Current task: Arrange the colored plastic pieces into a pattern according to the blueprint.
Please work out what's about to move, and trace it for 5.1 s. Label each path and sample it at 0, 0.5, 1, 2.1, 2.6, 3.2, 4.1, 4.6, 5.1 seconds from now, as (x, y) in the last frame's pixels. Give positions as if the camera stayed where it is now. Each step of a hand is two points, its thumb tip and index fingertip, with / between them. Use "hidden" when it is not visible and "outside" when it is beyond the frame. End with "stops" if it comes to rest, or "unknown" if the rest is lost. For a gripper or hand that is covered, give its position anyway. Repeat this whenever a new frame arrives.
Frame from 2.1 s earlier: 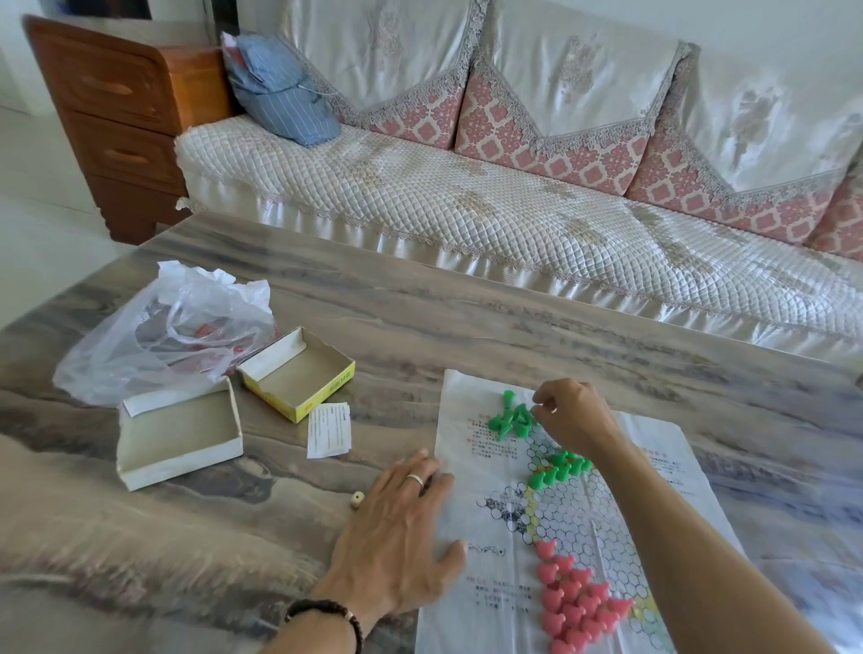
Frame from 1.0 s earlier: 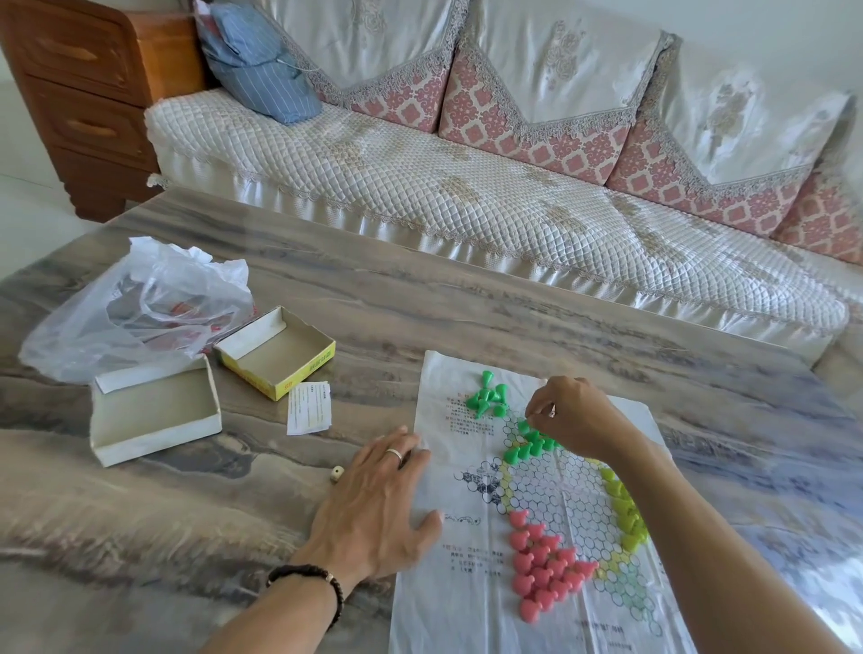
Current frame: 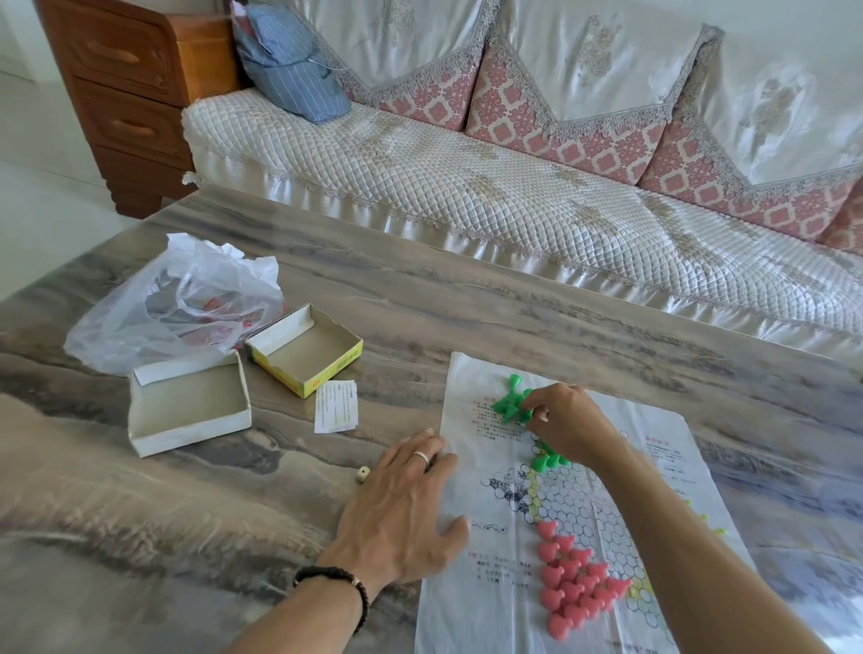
green plastic peg: (525, 413) (551, 401) (542, 417) hidden hidden hidden hidden hidden hidden
green plastic peg: hidden hidden hidden (517, 404) (543, 392) (568, 403) (558, 427) stops
green plastic peg: hidden hidden hidden hidden (529, 396) (529, 396) (529, 396) (526, 393) (554, 377)
right hand: (541, 416)/(519, 409) (546, 407)/(546, 408) (560, 412)/(544, 414) (524, 400)/(514, 403) (546, 386)/(544, 388) (567, 402)/(566, 404) (566, 411)/(559, 414) (527, 387)/(524, 390) (566, 374)/(548, 376)

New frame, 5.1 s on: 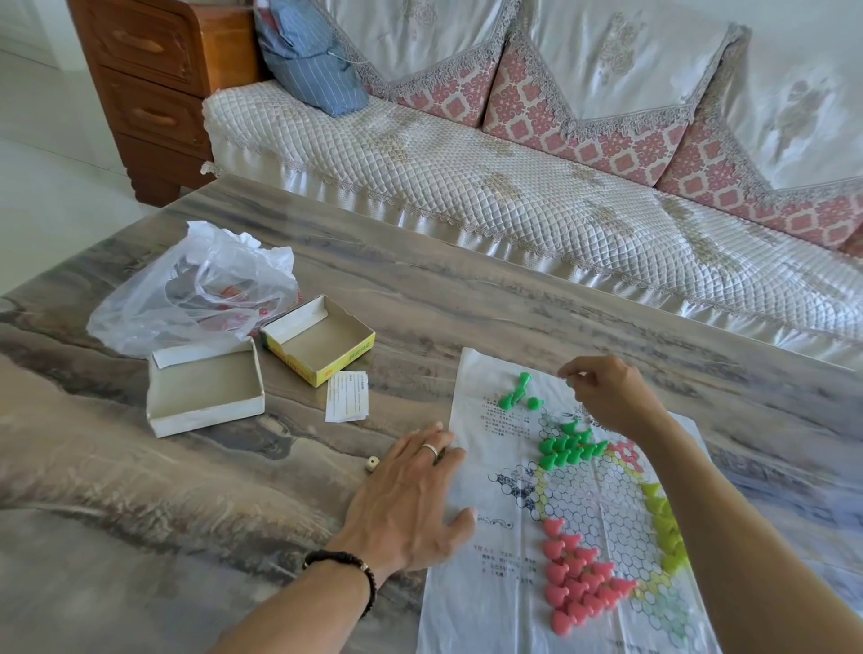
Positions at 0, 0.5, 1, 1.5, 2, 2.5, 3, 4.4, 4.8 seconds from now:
green plastic peg: (565, 376) (564, 403) (556, 428) (555, 430) hidden hidden hidden hidden hidden
green plastic peg: (534, 403) (534, 403) (534, 403) (534, 403) (544, 385) (554, 413) (542, 431) hidden hidden
green plastic peg: (518, 392) (518, 392) (518, 392) (518, 392) (518, 392) (518, 392) (518, 392) (574, 376) (564, 389)
right hand: (577, 374)/(559, 375) (574, 398)/(565, 404) (569, 418)/(555, 424) (547, 396)/(536, 383) (543, 389)/(544, 383) (572, 406)/(552, 410) (554, 421)/(541, 429) (578, 373)/(566, 378) (566, 386)/(563, 388)

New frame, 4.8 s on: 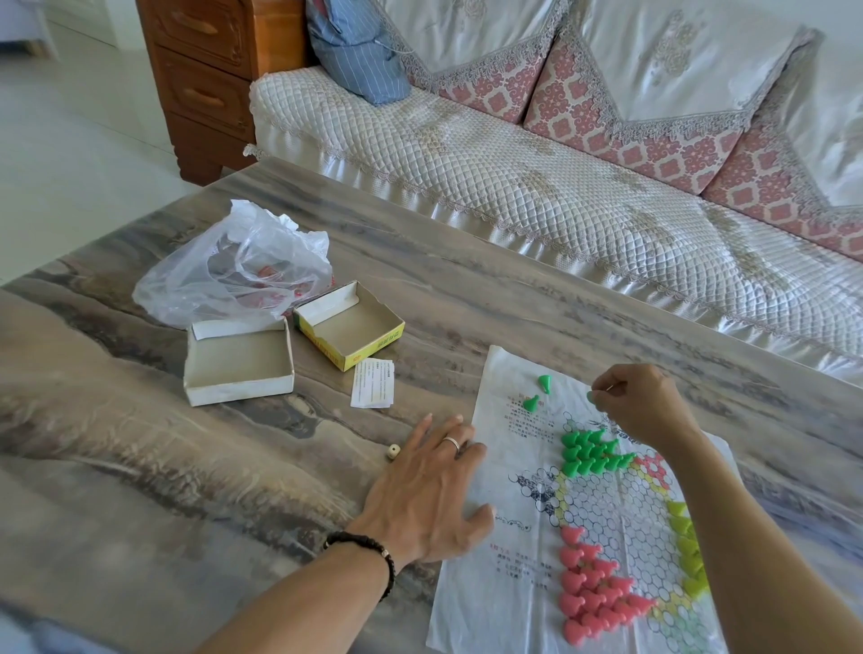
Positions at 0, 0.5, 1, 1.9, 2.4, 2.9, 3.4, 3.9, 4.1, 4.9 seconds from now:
green plastic peg: (593, 396) (590, 419) (583, 425) (582, 425) (582, 425) hidden hidden hidden hidden hidden
green plastic peg: (543, 383) (543, 383) (543, 383) (570, 369) (579, 395) (574, 420) (568, 428) (568, 428) (568, 428) hidden
green plastic peg: (530, 403) (530, 403) (530, 403) (530, 403) (530, 403) (530, 403) (530, 403) (531, 405) (560, 398) (568, 415)
right hand: (595, 393)/(592, 395) (597, 407)/(589, 411) (589, 412)/(584, 415) (567, 366)/(559, 371) (589, 391)/(576, 393) (578, 405)/(572, 409) (566, 403)/(564, 399) (546, 392)/(532, 396) (574, 387)/(563, 390) (566, 396)/(566, 383)

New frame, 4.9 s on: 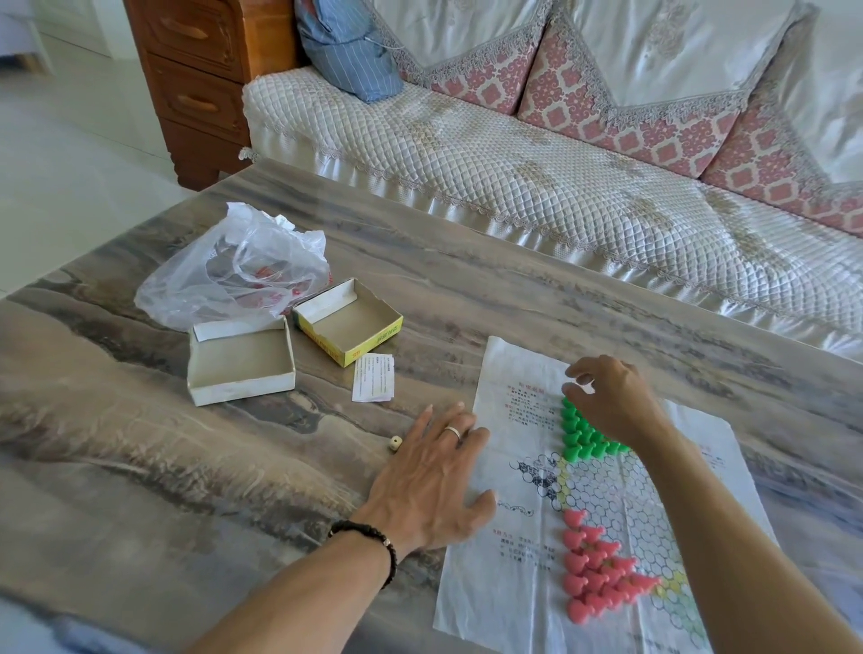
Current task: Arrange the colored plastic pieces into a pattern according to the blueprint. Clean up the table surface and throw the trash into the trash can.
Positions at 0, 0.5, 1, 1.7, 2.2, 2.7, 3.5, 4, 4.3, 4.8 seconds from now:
small white die: (395, 442) (397, 440) (399, 439) (291, 357) hidden hidden hidden hidden hidden hidden
small printed paper slip: (374, 378) (374, 378) (376, 377) (218, 341) (232, 364) (288, 415) hidden hidden hidden hidden
white cardboard box tray: (241, 360) (241, 360) (241, 360) (241, 360) (250, 364) (295, 413) (216, 455) (257, 447) hidden hidden
yellow and green box lid: (348, 321) (348, 321) (348, 321) (348, 321) (356, 336) (414, 381) (239, 425) (274, 413) (277, 419) (283, 426)
left hand: (494, 488)/(485, 425) (422, 443)/(415, 404) (384, 408)/(371, 393) (196, 346)/(196, 365) (230, 392)/(233, 393) (272, 441)/(304, 436) (236, 364)/(242, 333) (259, 405)/(245, 334) (265, 492)/(240, 351) (255, 483)/(283, 363)
right hand: (565, 383)/(565, 370) (493, 415)/(491, 396) (402, 439)/(402, 433) (293, 360)/(296, 363) (348, 371)/(357, 380) (419, 412)/(424, 388) (263, 397)/(286, 414) (302, 392)/(334, 379) (302, 386)/(316, 370) (284, 395)/(288, 397)

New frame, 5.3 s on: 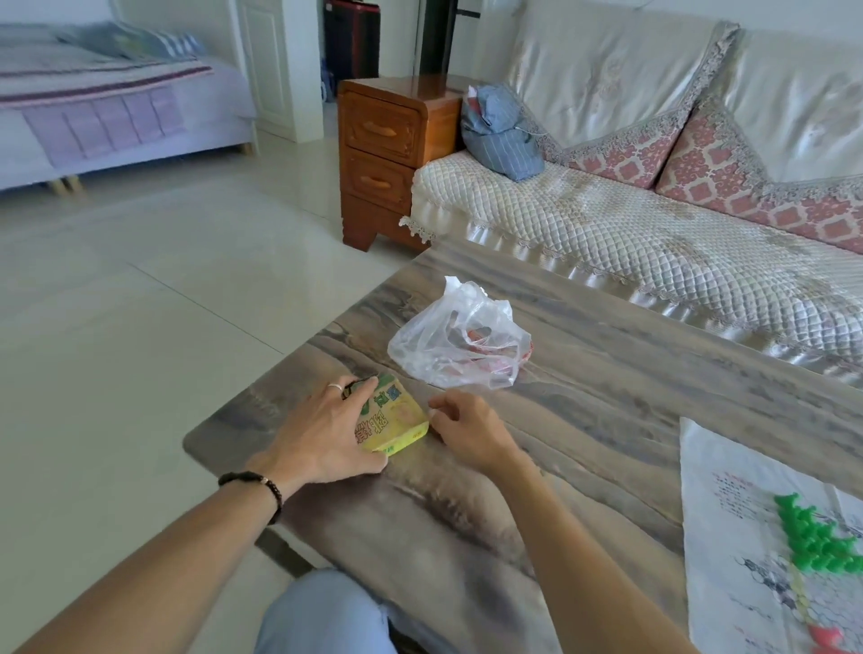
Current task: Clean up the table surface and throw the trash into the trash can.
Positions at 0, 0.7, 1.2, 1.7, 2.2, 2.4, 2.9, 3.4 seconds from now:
yellow and green box lid: (382, 414) (350, 368) (339, 371) (339, 371) (339, 371) (339, 371) hidden hidden
translucent white plastic bag: (460, 338) (460, 338) (474, 350) (494, 357) (772, 457) outside hidden hidden
crumpled white tissue: (500, 312) (500, 312) (509, 308) (519, 304) (853, 392) outside hidden hidden
left hand: (392, 455)/(379, 369) (387, 362)/(361, 316) (455, 381)/(452, 342) (456, 350)/(450, 353) (681, 418)/(677, 415) outside unknown
right hand: (434, 412)/(423, 407) (436, 332)/(428, 324) (464, 278)/(477, 268) (525, 319)/(522, 317) (829, 427)/(842, 436) outside unknown

